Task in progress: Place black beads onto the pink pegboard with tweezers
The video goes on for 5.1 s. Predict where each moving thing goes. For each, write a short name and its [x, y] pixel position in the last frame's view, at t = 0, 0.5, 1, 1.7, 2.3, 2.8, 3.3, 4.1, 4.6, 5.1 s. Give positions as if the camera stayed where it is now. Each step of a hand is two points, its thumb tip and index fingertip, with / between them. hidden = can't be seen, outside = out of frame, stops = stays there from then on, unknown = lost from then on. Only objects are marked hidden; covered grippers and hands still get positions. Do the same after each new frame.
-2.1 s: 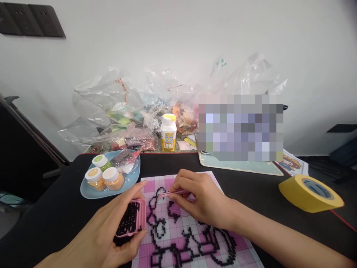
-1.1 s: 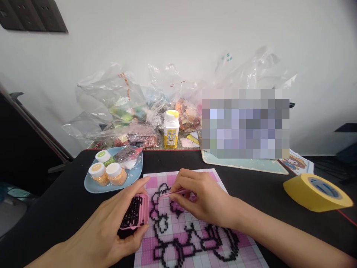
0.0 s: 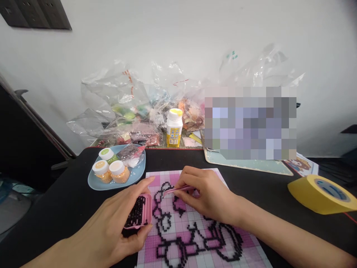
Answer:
pink tweezers: [179, 189] [179, 186] [179, 188] [179, 189] [178, 188] [178, 189] [178, 190] [173, 194] [175, 192] [177, 191]
left hand: [147, 220]/[153, 179] [145, 220]/[152, 181] [146, 219]/[150, 177] [147, 218]/[149, 177] [149, 221]/[147, 180] [148, 219]/[149, 180] [141, 212]/[156, 207] stops
right hand: [176, 190]/[177, 193] [175, 186]/[176, 190] [175, 189]/[176, 193] [176, 191]/[176, 195] [174, 190]/[175, 193] [174, 191]/[175, 193] [174, 192]/[176, 194] [169, 196]/[169, 198] [173, 194]/[173, 197] [174, 193]/[175, 196]

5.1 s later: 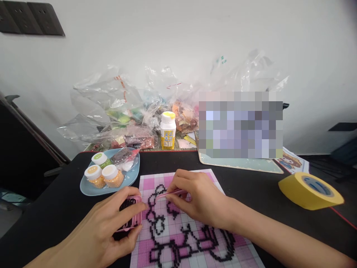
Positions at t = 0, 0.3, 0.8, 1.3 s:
left hand: [134, 218]/[148, 211] [133, 217]/[148, 211] [133, 217]/[148, 212] [135, 216]/[146, 200]

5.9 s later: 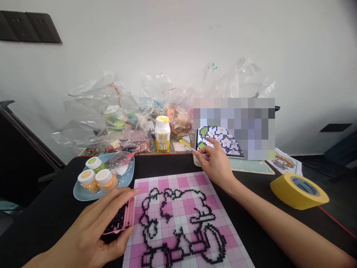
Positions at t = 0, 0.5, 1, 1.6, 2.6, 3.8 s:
pink tweezers: [196, 152] [198, 152] [199, 152] [200, 161] stops
left hand: [124, 221]/[133, 192] [121, 221]/[138, 211] [120, 225]/[140, 216] [122, 228]/[143, 217] [124, 228]/[144, 212] [125, 226]/[145, 210]
right hand: [195, 151]/[198, 157] [194, 150]/[199, 157] [195, 150]/[200, 156] [200, 160]/[203, 167] [201, 160]/[205, 169] [203, 159]/[207, 166]

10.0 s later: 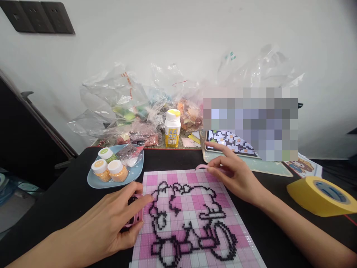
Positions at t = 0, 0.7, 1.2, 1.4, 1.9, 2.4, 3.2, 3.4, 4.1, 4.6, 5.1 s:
pink tweezers: [206, 167] [205, 178] [212, 157] [215, 148] [215, 150] [214, 151] [215, 150] [215, 150] [213, 150] [213, 151] [213, 154]
left hand: [134, 214]/[153, 202] [138, 213]/[154, 194] [140, 213]/[153, 190] [140, 214]/[153, 191] [136, 215]/[153, 196] [136, 215]/[153, 196] [135, 213]/[156, 199] [135, 213]/[156, 199] [134, 214]/[156, 199] [136, 216]/[156, 200] [135, 217]/[156, 202]
right hand: [207, 167]/[208, 174] [204, 177]/[205, 184] [213, 156]/[215, 163] [215, 147]/[217, 154] [217, 150]/[218, 156] [215, 150]/[217, 158] [216, 150]/[218, 158] [216, 150]/[219, 156] [215, 150]/[217, 158] [215, 151]/[216, 158] [214, 154]/[216, 162]

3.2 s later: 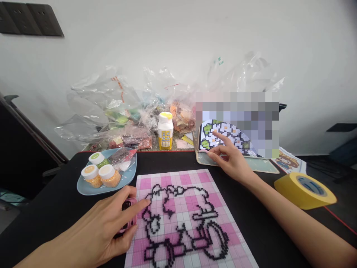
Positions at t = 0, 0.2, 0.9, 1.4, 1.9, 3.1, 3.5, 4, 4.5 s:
pink tweezers: [207, 151] [207, 151] [206, 152] [206, 153] [206, 156] [192, 173] [171, 195] [167, 196] [166, 197]
right hand: [208, 152]/[210, 159] [208, 151]/[211, 157] [207, 152]/[209, 159] [208, 153]/[209, 159] [206, 155]/[209, 163] [193, 173]/[194, 178] [173, 193]/[171, 196] [169, 193]/[166, 196] [169, 193]/[167, 197]

